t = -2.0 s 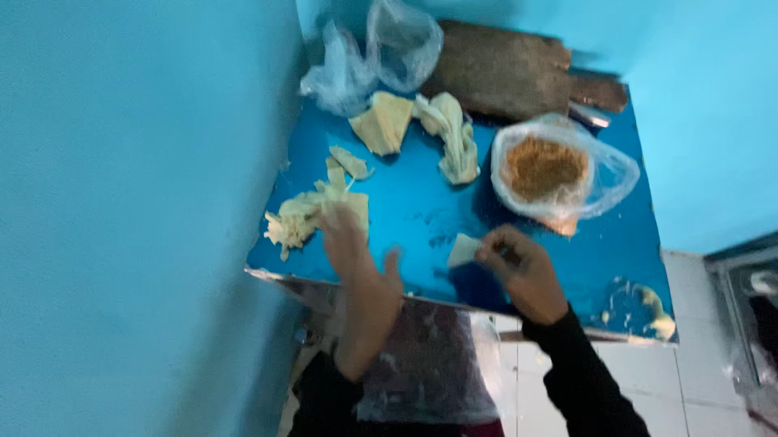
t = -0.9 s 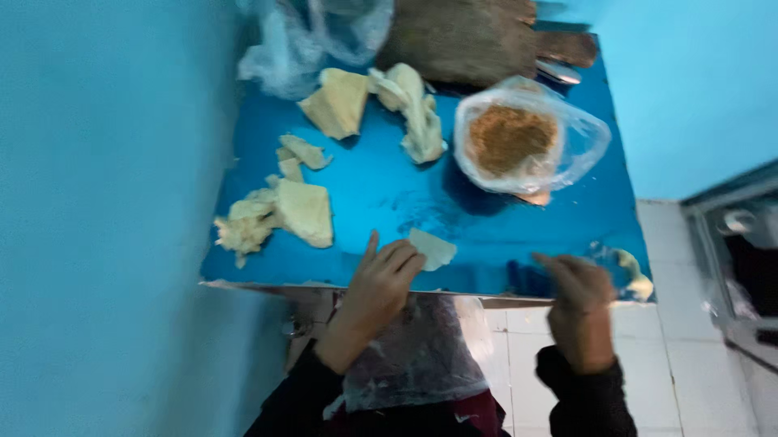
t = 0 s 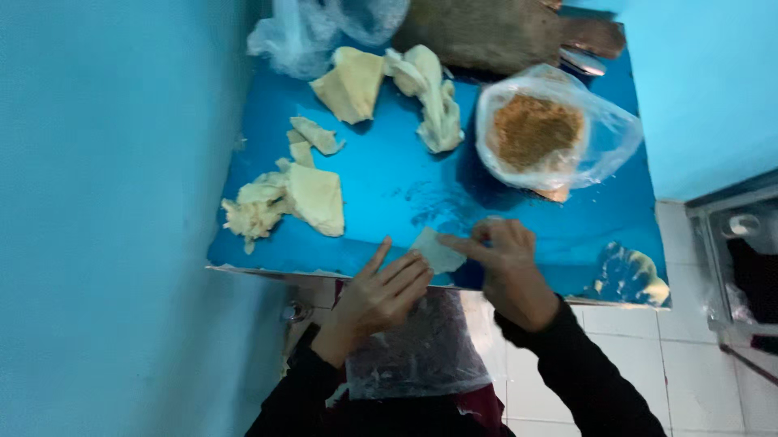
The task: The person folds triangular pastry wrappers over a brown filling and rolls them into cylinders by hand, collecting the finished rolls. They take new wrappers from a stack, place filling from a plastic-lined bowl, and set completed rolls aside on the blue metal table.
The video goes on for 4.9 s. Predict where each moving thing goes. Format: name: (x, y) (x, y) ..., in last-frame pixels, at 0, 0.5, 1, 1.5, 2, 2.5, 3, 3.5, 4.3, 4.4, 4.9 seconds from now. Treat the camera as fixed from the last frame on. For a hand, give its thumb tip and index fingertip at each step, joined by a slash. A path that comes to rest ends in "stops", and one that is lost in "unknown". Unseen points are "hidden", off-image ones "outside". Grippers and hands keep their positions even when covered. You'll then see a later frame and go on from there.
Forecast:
triangular pastry wrapper: (438, 252) (438, 252) (438, 252) (438, 252) (428, 250) (439, 247) (441, 244) (441, 244) (433, 233) stops
left hand: (423, 289)/(429, 273) (413, 286)/(419, 270) (416, 287)/(420, 272) (403, 264)/(388, 254) (404, 256)/(394, 253) (412, 262)/(411, 252) (404, 275)/(418, 253) (406, 267)/(414, 253) (416, 244)/(419, 237) (416, 250)/(419, 240) (420, 229)/(418, 233)
right hand: (487, 266)/(450, 242) (459, 266)/(424, 247) (485, 120)/(502, 92) (453, 211)/(462, 191) (442, 254)/(437, 229) (469, 254)/(464, 218) (465, 254)/(454, 211) (464, 252)/(450, 207) (428, 243)/(423, 186) (437, 237)/(428, 191) (433, 237)/(429, 182)

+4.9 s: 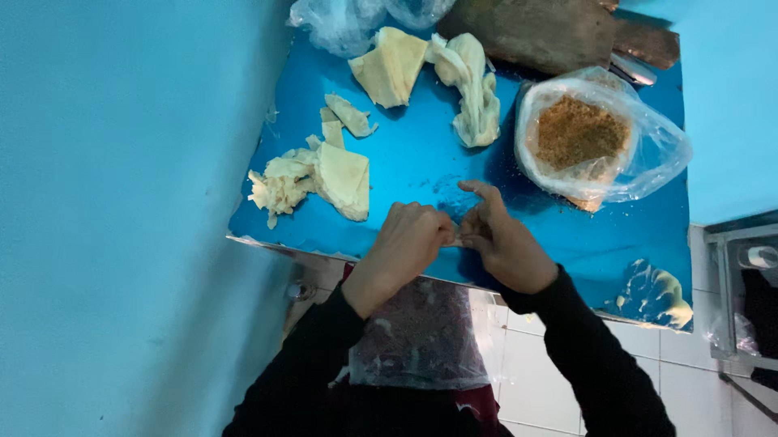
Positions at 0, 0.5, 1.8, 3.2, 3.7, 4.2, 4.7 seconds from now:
triangular pastry wrapper: (455, 239) (455, 252) (520, 214) stops
triangular pastry wrapper: hidden hidden (325, 156) (465, 246) (458, 256) stops
left hand: (449, 234)/(446, 237) (440, 250)/(443, 248) (324, 203)/(312, 177) (451, 281)/(456, 262) (446, 257)/(435, 242) (450, 257)/(433, 233) (441, 279)/(436, 260)
right hand: (462, 243)/(464, 189) (472, 255)/(466, 218) (328, 184)/(328, 137) (547, 281)/(529, 258) (675, 316)/(664, 284) (646, 294)/(616, 265) (490, 250)/(464, 221)

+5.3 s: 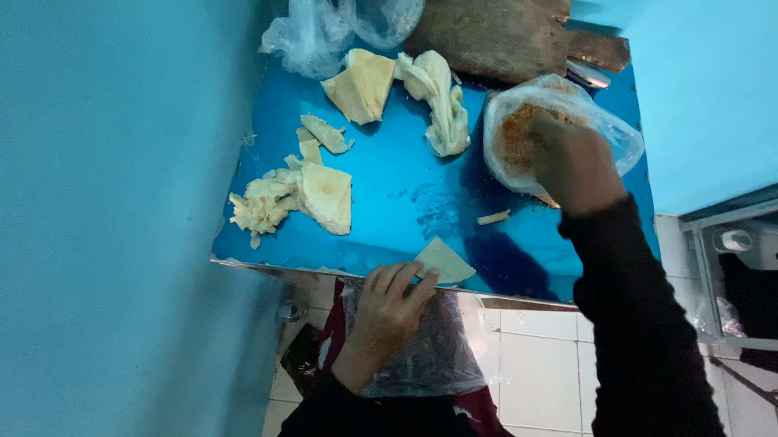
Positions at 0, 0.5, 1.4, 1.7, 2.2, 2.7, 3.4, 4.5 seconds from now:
left hand: (428, 294)/(434, 273) (412, 279)/(394, 263) (416, 268)/(403, 267) (424, 273)/(416, 260) (416, 291)/(433, 268) (418, 282)/(435, 262) (428, 282)/(433, 264) (426, 273)/(427, 266)
right hand: (536, 152)/(529, 126) (522, 135)/(539, 100) (465, 270)/(457, 247) (477, 271)/(466, 241) (479, 271)/(459, 232) (464, 273)/(462, 236) (446, 259)/(438, 224) (457, 265)/(453, 231)

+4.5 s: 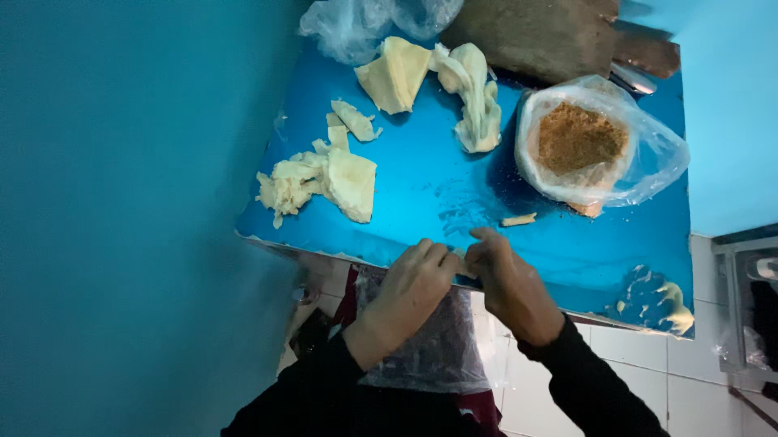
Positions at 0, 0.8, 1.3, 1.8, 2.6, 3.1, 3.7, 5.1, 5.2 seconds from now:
triangular pastry wrapper: (461, 262) (525, 206) stops
triangular pastry wrapper: hidden hidden hidden (387, 160) (446, 231) (529, 192) (459, 241) stops
thin bunch of pastry wrappers: hidden hidden hidden (387, 160) (441, 234) (371, 187) (365, 193) stops
left hand: (446, 272)/(448, 266) (450, 252)/(424, 204) (376, 247)/(362, 215) (359, 232)/(356, 210) (448, 251)/(445, 224) (365, 206)/(347, 186) (446, 270)/(447, 258) (430, 255)/(416, 251) (433, 253)/(419, 251)
right hand: (478, 267)/(477, 233) (486, 268)/(479, 219) (375, 212)/(371, 169) (414, 158)/(412, 136) (462, 244)/(478, 222) (525, 220)/(541, 193) (667, 329)/(661, 299) (539, 170)/(555, 141) (478, 224)/(479, 202)

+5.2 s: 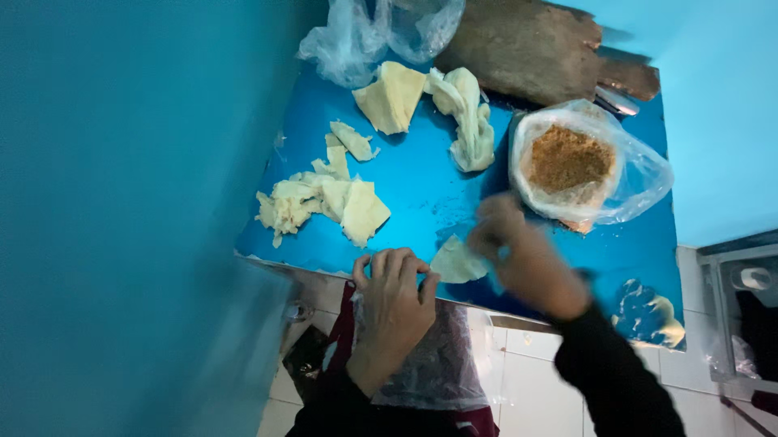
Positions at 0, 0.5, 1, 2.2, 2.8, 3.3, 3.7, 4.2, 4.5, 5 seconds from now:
triangular pastry wrapper: (457, 261) (457, 261) (464, 264) (460, 251) (457, 249) (459, 259) (450, 245) (500, 247) (533, 248) (533, 248)
thin bunch of pastry wrappers: (363, 212) (363, 212) (363, 212) (363, 212) (363, 212) (363, 212) (363, 212) (363, 212) (353, 202) (411, 226)
left hand: (435, 274)/(421, 272) (437, 276)/(425, 277) (450, 295)/(457, 278) (452, 277)/(456, 268) (447, 270)/(451, 255) (446, 279)/(452, 263) (460, 263)/(440, 219) (343, 231)/(331, 203) (347, 235)/(344, 207) (382, 228)/(382, 213)
right hand: (479, 245)/(480, 224) (483, 281)/(470, 247) (493, 277)/(494, 234) (474, 273)/(471, 237) (480, 262)/(468, 225) (480, 269)/(477, 227) (465, 267)/(459, 226) (540, 261)/(532, 218) (360, 238)/(369, 191) (422, 224)/(438, 189)

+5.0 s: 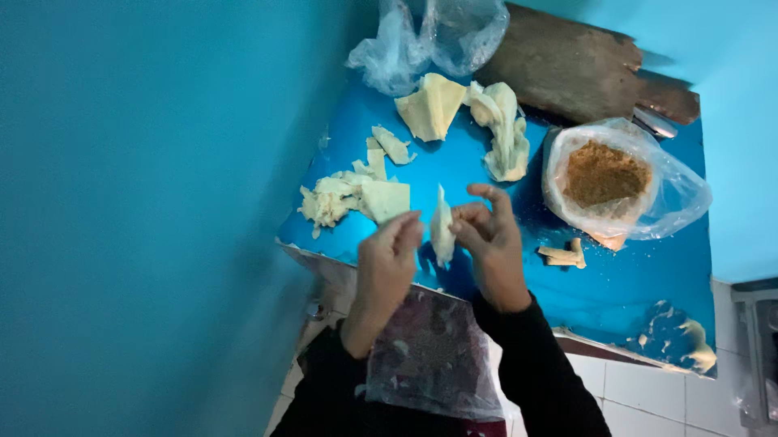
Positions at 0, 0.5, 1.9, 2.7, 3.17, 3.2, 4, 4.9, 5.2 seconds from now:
triangular pastry wrapper: (442, 228) (482, 257) (472, 257) (565, 227) (490, 262) (485, 271) stops
thin bunch of pastry wrappers: (441, 228) (479, 260) (466, 252) (391, 204) (383, 204) stops
left hand: (416, 225)/(416, 212) (473, 259)/(467, 258) (475, 268)/(465, 254) (392, 204)/(386, 197) (472, 288)/(477, 272) (476, 297)/(482, 280) (471, 308)/(474, 289) (473, 302)/(471, 287) (460, 279)/(452, 266)
right hand: (455, 224)/(471, 192) (495, 258)/(517, 230) (492, 273)/(520, 238) (581, 255)/(612, 222) (624, 336)/(619, 293) (646, 347)/(637, 300) (513, 272)/(480, 243) (585, 188)/(603, 149) (577, 182)/(592, 154)

